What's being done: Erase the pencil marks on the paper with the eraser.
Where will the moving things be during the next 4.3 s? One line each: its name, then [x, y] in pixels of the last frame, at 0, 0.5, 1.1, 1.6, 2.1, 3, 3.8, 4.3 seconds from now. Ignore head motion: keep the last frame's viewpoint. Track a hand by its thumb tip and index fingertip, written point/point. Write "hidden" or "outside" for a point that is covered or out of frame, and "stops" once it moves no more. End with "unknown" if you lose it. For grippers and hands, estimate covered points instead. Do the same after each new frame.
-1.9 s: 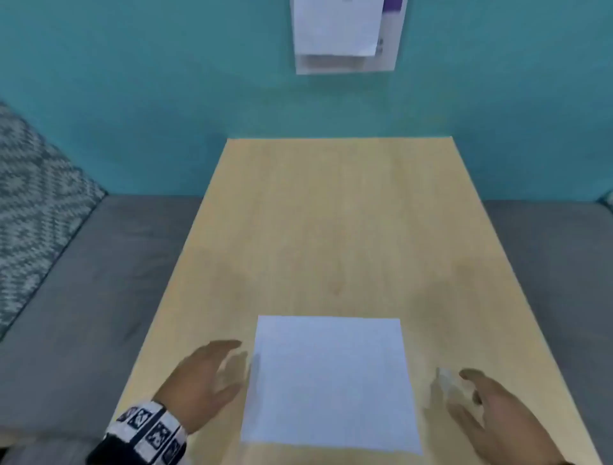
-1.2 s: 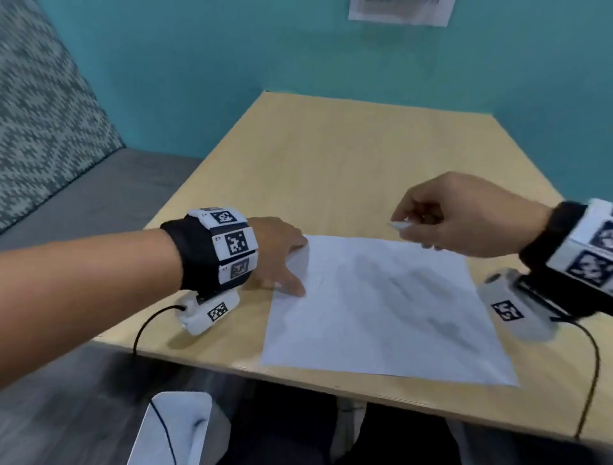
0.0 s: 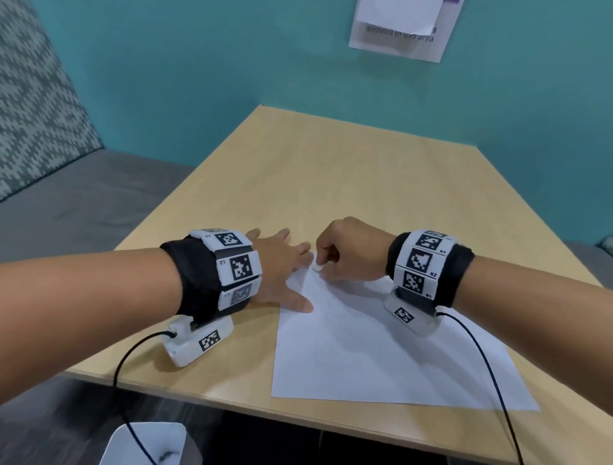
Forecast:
small white eraser: [318, 268] [325, 258] [333, 256] [327, 271] [317, 288] [326, 280] [344, 263] [344, 262]
left hand: [312, 306]/[313, 256] [312, 306]/[314, 254] [310, 306]/[313, 254] [307, 307]/[312, 254] [318, 303]/[319, 276] [317, 304]/[331, 257] [317, 304]/[330, 251] [329, 303]/[342, 253]
right hand: [325, 269]/[325, 269] [331, 259]/[331, 260] [339, 256]/[338, 257] [331, 272]/[333, 270] [323, 290]/[327, 291] [330, 281]/[331, 282] [346, 264]/[346, 264] [350, 262]/[355, 263]

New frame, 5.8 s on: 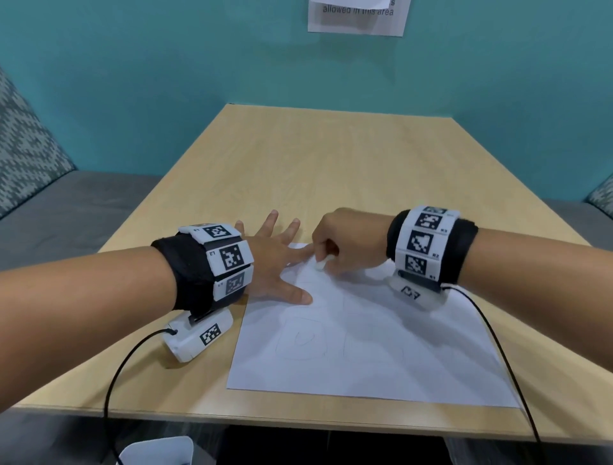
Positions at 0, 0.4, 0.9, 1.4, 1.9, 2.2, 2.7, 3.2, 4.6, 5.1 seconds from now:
small white eraser: [322, 264] [328, 253] [325, 266] [322, 281] [331, 266] [329, 270] [330, 263] [327, 266] [310, 278] [296, 313]
white paper sheet with pencil marks: [364, 317] [365, 317] [365, 317] [364, 317] [364, 317] [364, 316] [366, 313] [369, 308] stops
left hand: [311, 300]/[320, 246] [310, 299]/[317, 244] [310, 300]/[318, 245] [310, 300]/[317, 244] [310, 301]/[316, 244] [310, 300]/[316, 244] [312, 299]/[314, 243] [294, 313]/[295, 242] [289, 327]/[293, 250] [289, 328]/[294, 257]
right hand: [327, 265]/[324, 262] [332, 254]/[332, 255] [329, 266]/[326, 264] [327, 280]/[327, 281] [336, 266]/[334, 266] [334, 269]/[332, 270] [334, 264]/[333, 264] [327, 269]/[332, 264] [313, 277]/[311, 279] [301, 310]/[301, 313]

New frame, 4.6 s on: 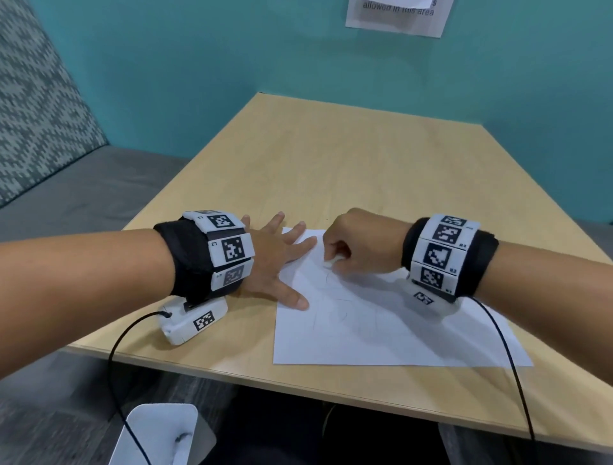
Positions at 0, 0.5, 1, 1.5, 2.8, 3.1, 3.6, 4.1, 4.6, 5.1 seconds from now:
small white eraser: [329, 263] [314, 293] [337, 257] [320, 293] [332, 272] [338, 267] [333, 283] [344, 265] [338, 272] [334, 280]
left hand: [305, 306]/[314, 236] [305, 307]/[314, 243] [304, 307]/[312, 237] [303, 307]/[312, 237] [321, 319]/[342, 253] [319, 320]/[342, 251] [319, 321]/[342, 251] [319, 322]/[339, 246] [318, 320]/[341, 250] [319, 321]/[345, 251]
right hand: [333, 262]/[330, 264] [319, 291]/[319, 294] [346, 256]/[344, 259] [329, 290]/[331, 295] [341, 267]/[339, 275] [346, 263]/[344, 270] [345, 280]/[343, 284] [353, 261]/[356, 268] [347, 271]/[343, 274] [344, 276]/[345, 284]

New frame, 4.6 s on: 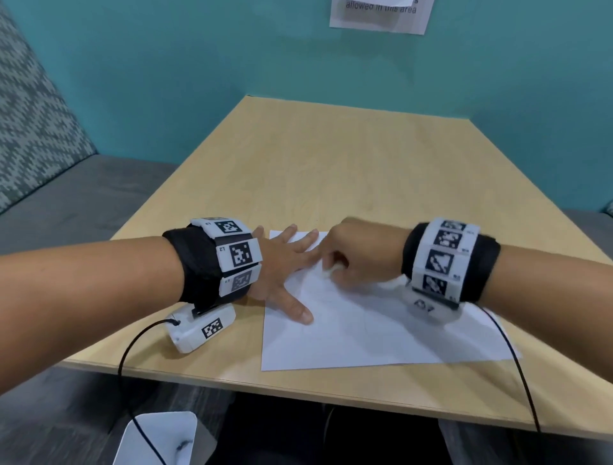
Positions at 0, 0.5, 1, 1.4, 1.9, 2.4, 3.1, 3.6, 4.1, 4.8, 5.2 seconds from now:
small white eraser: [329, 272] [324, 280] [335, 258] [332, 261] [327, 282] [331, 272] [326, 295] [345, 265] [338, 281] [347, 272] [341, 296]
left hand: [310, 321]/[331, 249] [311, 322]/[334, 251] [309, 320]/[327, 245] [310, 321]/[328, 245] [310, 322]/[331, 249] [309, 322]/[328, 244] [310, 322]/[327, 247] [309, 320]/[322, 243] [325, 322]/[349, 252] stops
right hand: [337, 270]/[333, 274] [334, 276]/[335, 284] [341, 258]/[342, 262] [339, 260]/[338, 265] [333, 281]/[330, 279] [336, 271]/[331, 272] [335, 293]/[335, 297] [353, 260]/[351, 265] [348, 276]/[340, 280] [353, 267]/[347, 271] [347, 291]/[341, 294]

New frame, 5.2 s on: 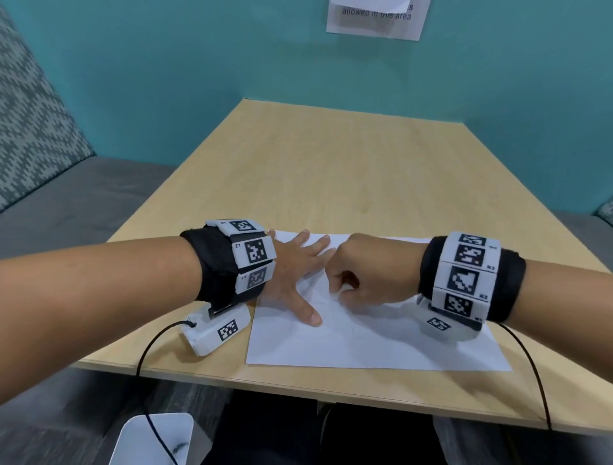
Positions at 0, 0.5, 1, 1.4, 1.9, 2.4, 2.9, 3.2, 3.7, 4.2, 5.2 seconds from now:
small white eraser: [336, 295] [336, 281] [336, 279] [301, 324] [314, 286] [305, 326] [327, 290] [329, 290] [313, 328] [333, 295] [318, 314]
white paper sheet with pencil marks: [367, 295] [367, 293] [366, 288] [364, 285] [364, 284] [364, 283] [364, 284] [364, 284] [364, 284] [366, 288] [368, 298]
left hand: [320, 324]/[342, 251] [320, 323]/[343, 249] [322, 321]/[331, 236] [295, 346]/[322, 278] [296, 347]/[325, 271] [295, 346]/[323, 270] [293, 347]/[321, 260] [293, 346]/[320, 259] [291, 345]/[318, 264] [290, 347]/[316, 259] [307, 354]/[336, 285]
right hand: [342, 290]/[336, 294] [343, 276]/[339, 281] [338, 275]/[339, 277] [307, 322]/[306, 324] [319, 285]/[313, 288] [312, 323]/[307, 330] [334, 286]/[332, 292] [336, 287]/[330, 290] [320, 322]/[316, 325] [335, 293]/[333, 296] [324, 306]/[318, 312]

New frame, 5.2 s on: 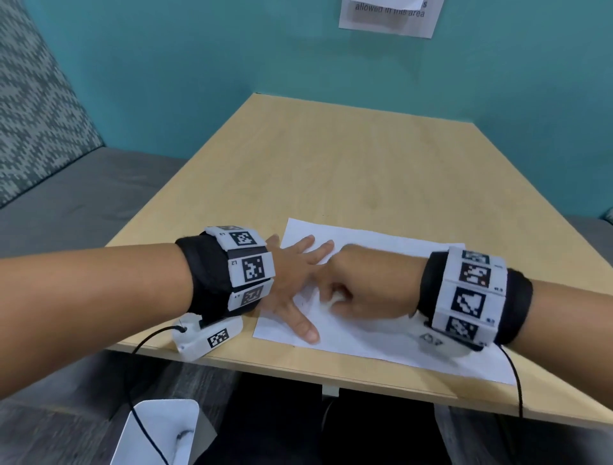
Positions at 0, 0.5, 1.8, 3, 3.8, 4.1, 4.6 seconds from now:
small white eraser: [329, 304] [318, 319] [340, 304] [352, 289] [345, 323] [349, 319] [354, 309]
left hand: [317, 342]/[345, 278] [318, 339]/[340, 277] [319, 342]/[343, 259] [339, 342]/[366, 272] [334, 345]/[364, 277] [334, 344]/[367, 274] [334, 346]/[367, 269]
right hand: [335, 296]/[328, 302] [324, 316]/[316, 318] [346, 302]/[338, 303] [357, 286]/[353, 286] [350, 324]/[343, 323] [355, 316]/[349, 317] [360, 305]/[360, 311]

